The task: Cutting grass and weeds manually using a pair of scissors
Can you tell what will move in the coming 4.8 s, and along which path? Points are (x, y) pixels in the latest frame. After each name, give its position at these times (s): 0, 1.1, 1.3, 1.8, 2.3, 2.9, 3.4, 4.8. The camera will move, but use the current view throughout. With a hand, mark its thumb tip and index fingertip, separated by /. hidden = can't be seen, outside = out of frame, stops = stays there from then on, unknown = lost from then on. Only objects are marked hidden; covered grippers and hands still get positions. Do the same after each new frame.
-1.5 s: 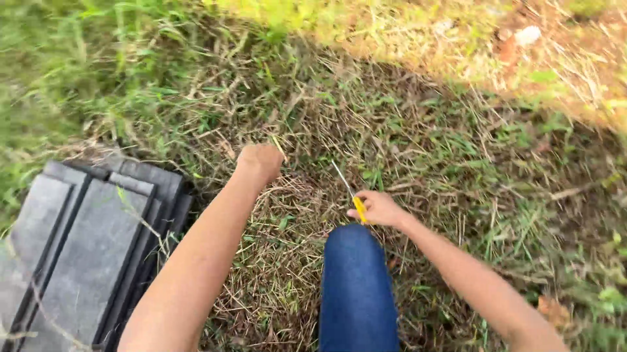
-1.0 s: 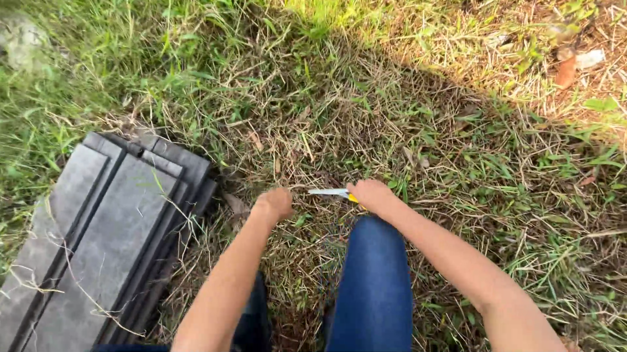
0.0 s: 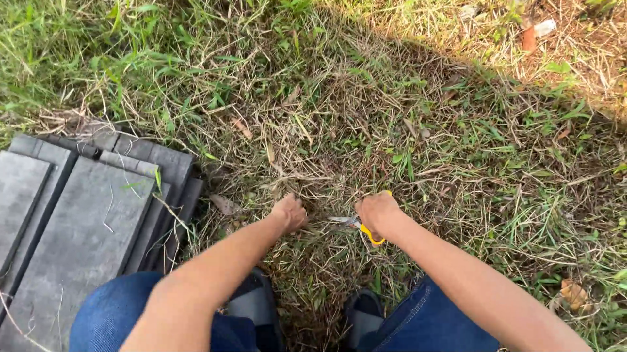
yellow-handled scissors: (359, 224) (292, 250) (296, 250) (314, 245) (340, 244) (421, 201) (383, 211) (374, 208)
left hand: (295, 222)/(292, 221) (290, 208)/(291, 208) (291, 202)/(288, 207) (294, 190)/(289, 192) (313, 187)/(314, 189) (299, 208)/(303, 174) (320, 211)/(316, 211) (338, 187)/(337, 184)
right hand: (379, 238)/(371, 215) (280, 273)/(296, 253) (289, 274)/(300, 259) (299, 278)/(320, 249) (339, 275)/(346, 251) (423, 234)/(443, 205) (397, 242)/(393, 207) (385, 232)/(391, 206)

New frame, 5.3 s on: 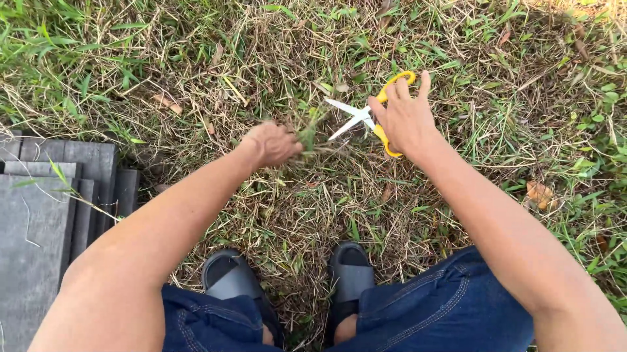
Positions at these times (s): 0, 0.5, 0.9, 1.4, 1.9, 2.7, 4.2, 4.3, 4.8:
yellow-handled scissors: (370, 116) (330, 147) (345, 139) (328, 157) (355, 143) (355, 119) (330, 142) (338, 129) (371, 127)
clump of dry and green grass: (309, 135) (308, 143) (312, 141) (312, 141) (301, 125) (291, 100) (305, 115) (284, 116) (223, 124)
left hand: (283, 146)/(291, 147) (282, 151)/(292, 151) (286, 150)/(294, 147) (288, 148)/(296, 144) (293, 116)/(294, 123) (291, 84)/(292, 96) (309, 95)/(309, 111) (295, 93)/(291, 113) (223, 136)/(200, 132)
right hand: (394, 144)/(379, 109) (347, 150)/(341, 143) (373, 162)/(357, 127) (336, 183)/(339, 148) (367, 177)/(368, 136) (362, 169)/(377, 120) (329, 159)/(346, 141) (349, 152)/(352, 126) (386, 161)/(383, 124)

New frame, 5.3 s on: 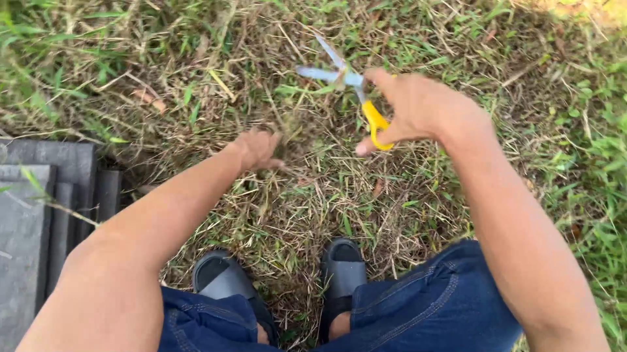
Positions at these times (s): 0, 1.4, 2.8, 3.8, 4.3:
yellow-handled scissors: (360, 88) (317, 157) (336, 140) (325, 136) (400, 130)
tuft of dry grass: hidden (297, 155) (276, 97) hidden hidden
left hand: (284, 165)/(277, 141) (284, 156)/(273, 162) (279, 84)/(280, 88) (271, 125)/(268, 115) (345, 131)/(334, 131)
right hand: (360, 159)/(374, 90) (332, 190)/(327, 146) (337, 177)/(347, 136) (333, 166)/(341, 131) (392, 167)/(416, 133)

